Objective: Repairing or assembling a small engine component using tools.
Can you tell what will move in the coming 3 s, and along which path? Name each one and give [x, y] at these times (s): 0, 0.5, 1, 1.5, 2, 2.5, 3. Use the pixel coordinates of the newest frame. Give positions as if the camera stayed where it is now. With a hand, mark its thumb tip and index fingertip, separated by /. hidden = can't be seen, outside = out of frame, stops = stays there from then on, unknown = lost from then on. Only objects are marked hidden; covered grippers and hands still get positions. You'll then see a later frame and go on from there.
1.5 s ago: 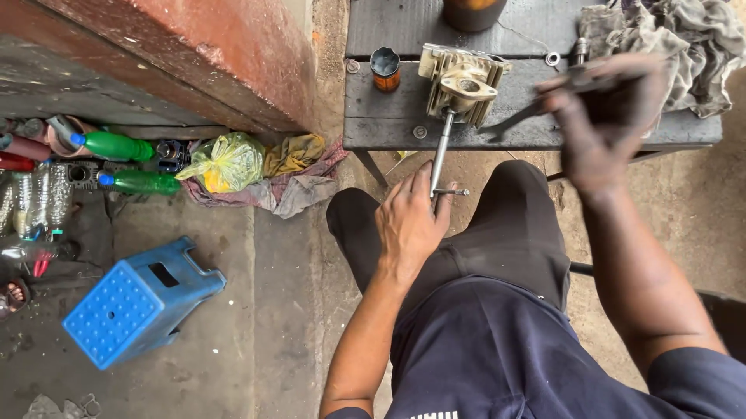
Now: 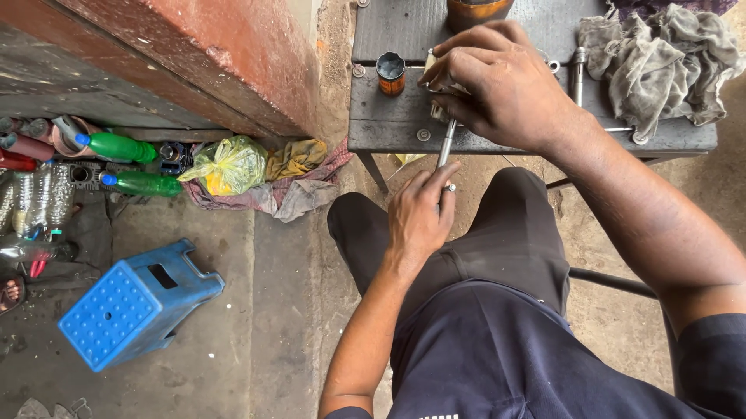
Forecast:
metal engine cylinder head: [457, 87] [466, 85] [477, 82] [487, 64] [487, 54] [509, 67] [503, 85]
T-handle socket wrench: [445, 149] [447, 154] [431, 183] [439, 182] [376, 216] [411, 193] [449, 157]
open-ended steel spanner: hidden hidden hidden hidden [537, 26] [627, 68] hidden
left hand: [448, 185]/[452, 157] [457, 165]/[444, 148] [425, 171]/[451, 172] [438, 199]/[453, 199] [376, 232]/[397, 227] [404, 217]/[423, 213] [443, 178]/[453, 175]
right hand: [442, 103]/[446, 79] [434, 113]/[419, 89] [431, 136]/[436, 121] [446, 94]/[455, 78] outside outside/[647, 7] [496, 54]/[526, 13]

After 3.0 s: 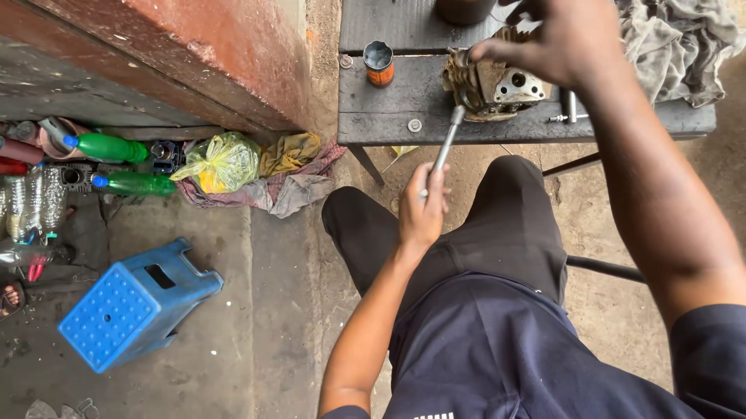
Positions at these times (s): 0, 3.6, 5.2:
T-handle socket wrench: [444, 151] [437, 127] [437, 127]

